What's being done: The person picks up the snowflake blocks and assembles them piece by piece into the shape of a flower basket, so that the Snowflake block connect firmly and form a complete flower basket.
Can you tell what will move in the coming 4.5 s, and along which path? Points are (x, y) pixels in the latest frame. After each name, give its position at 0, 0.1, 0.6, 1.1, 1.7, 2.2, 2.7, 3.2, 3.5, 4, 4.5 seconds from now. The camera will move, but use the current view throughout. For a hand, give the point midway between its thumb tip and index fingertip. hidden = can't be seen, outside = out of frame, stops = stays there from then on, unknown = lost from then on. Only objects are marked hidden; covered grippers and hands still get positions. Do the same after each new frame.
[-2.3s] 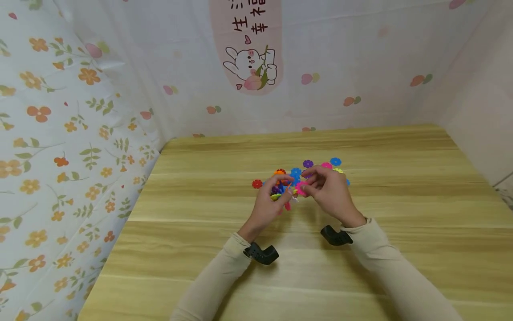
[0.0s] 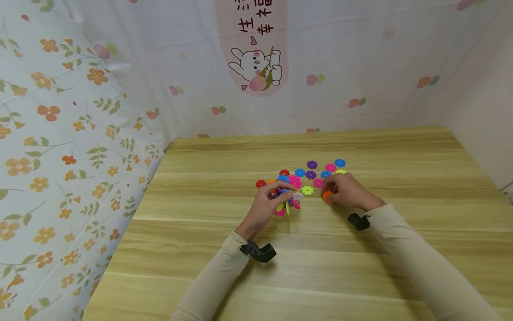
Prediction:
multicolored snowflake block basket: (285, 197) (287, 197) (288, 196) (289, 195) (295, 195) (298, 202) (294, 202) (292, 200) (292, 198) stops
orange snowflake block: (327, 195) (325, 194) (311, 189) (309, 190) (312, 188) (310, 192) (302, 190) (300, 185) stops
blue snowflake block: (352, 183) (352, 183) (352, 183) (352, 183) hidden hidden (348, 182) (349, 190) (338, 194) (314, 185) (313, 190)
left hand: (297, 192) (297, 192) (300, 190) (302, 190) (306, 192) (309, 202) (303, 202) (303, 197) (301, 193) (303, 192) (305, 194)
right hand: (328, 197) (327, 195) (312, 187) (312, 190) (316, 190) (318, 185) (349, 184) (351, 192) (341, 193) (318, 185) (317, 190)

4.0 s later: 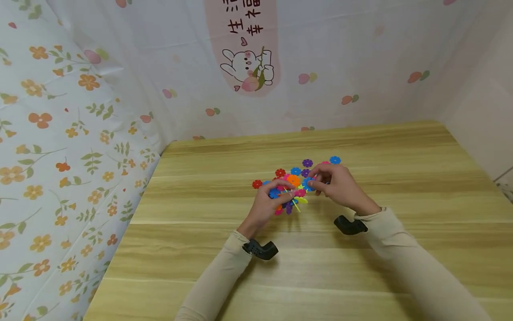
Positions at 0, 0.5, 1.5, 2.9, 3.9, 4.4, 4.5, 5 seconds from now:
yellow-green snowflake block: (336, 170) (336, 170) (336, 170) (341, 176) (308, 191) stops
right hand: (312, 183) (311, 188) (309, 193) (343, 178) (312, 190) (313, 191) (313, 193) (308, 191)

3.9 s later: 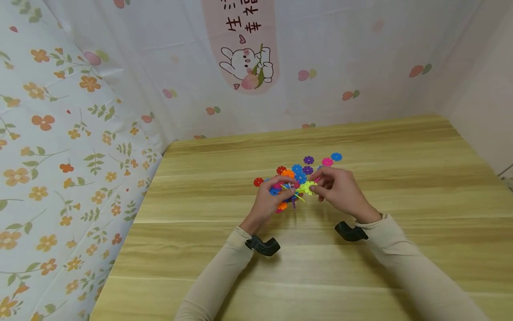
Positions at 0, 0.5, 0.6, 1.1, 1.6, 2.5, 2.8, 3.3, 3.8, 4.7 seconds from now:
orange snowflake block: (288, 175) (290, 174) (291, 174) (288, 175) (276, 176) (276, 173) (276, 172) (276, 170) (278, 171) (273, 190)
blue snowflake block: (301, 177) (303, 176) (303, 178) (300, 179) (288, 175) (287, 172) (287, 170) (287, 169) (290, 169) hidden
yellow-green snowflake block: (309, 187) (310, 188) (310, 189) (306, 189) (297, 182) (298, 178) (298, 175) (298, 174) (301, 175) (290, 178)
blue snowflake block: (341, 185) (341, 185) (341, 185) (341, 185) (341, 185) (319, 185) (309, 185) (306, 183) (305, 186) (301, 182)
right hand: (313, 186) (314, 188) (314, 189) (309, 188) (332, 173) (321, 186) (313, 183) (311, 182) (310, 185) (304, 176)

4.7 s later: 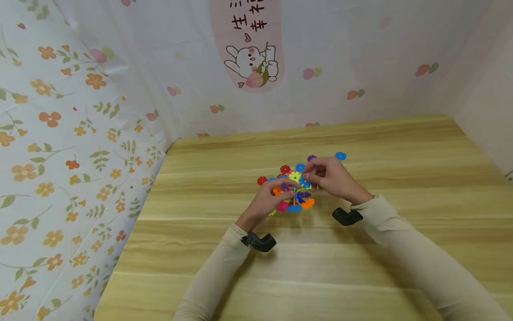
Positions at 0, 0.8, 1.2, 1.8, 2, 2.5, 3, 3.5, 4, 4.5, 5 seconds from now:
multicolored snowflake block basket: (293, 193) (287, 191) (288, 190) (295, 188) (294, 188) (296, 189) (297, 190) (295, 189) (295, 189) (298, 191) (305, 193)
blue snowflake block: (341, 156) (342, 160) (341, 171) (315, 182) (312, 184) (311, 187) (309, 189) (310, 187) (310, 186) hidden hidden
left hand: (301, 189) (291, 190) (294, 187) (299, 186) (299, 186) (301, 186) (299, 186) (290, 177) (294, 179) stops
right hand: (308, 176) (344, 165) (341, 173) (319, 180) (317, 182) (315, 185) (312, 189) (311, 180) (311, 188) (313, 194) (320, 186)

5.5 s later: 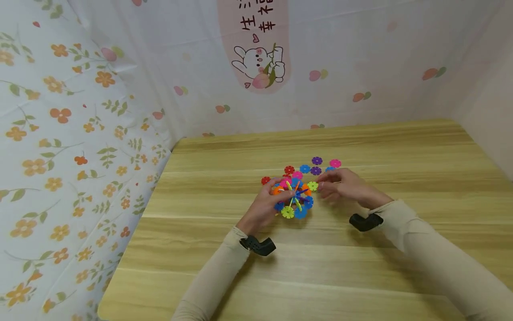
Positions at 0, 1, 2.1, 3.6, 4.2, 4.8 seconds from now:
blue snowflake block: (330, 169) (332, 170) (317, 176) (308, 194) (310, 201) hidden
blue snowflake block: (305, 169) (305, 169) (305, 169) (305, 169) (301, 167) (309, 178)
right hand: (321, 183) (333, 174) (320, 176) (321, 177) (305, 168) (316, 175)

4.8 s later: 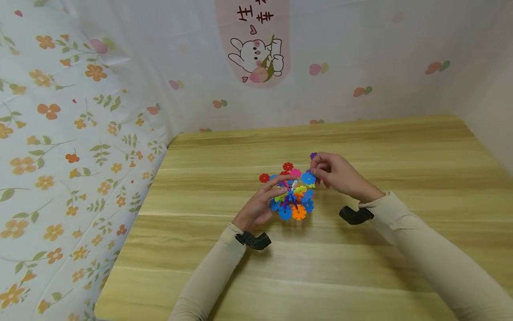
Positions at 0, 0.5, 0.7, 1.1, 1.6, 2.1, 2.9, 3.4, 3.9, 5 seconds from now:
blue snowflake block: (309, 178) (312, 184) (311, 185) (312, 190) (312, 193) (312, 196) (313, 188) (312, 192) (308, 194) hidden
right hand: (315, 172) (318, 176) (316, 177) (314, 181) (314, 186) (315, 191) (318, 181) (317, 186) (317, 185) (311, 177)

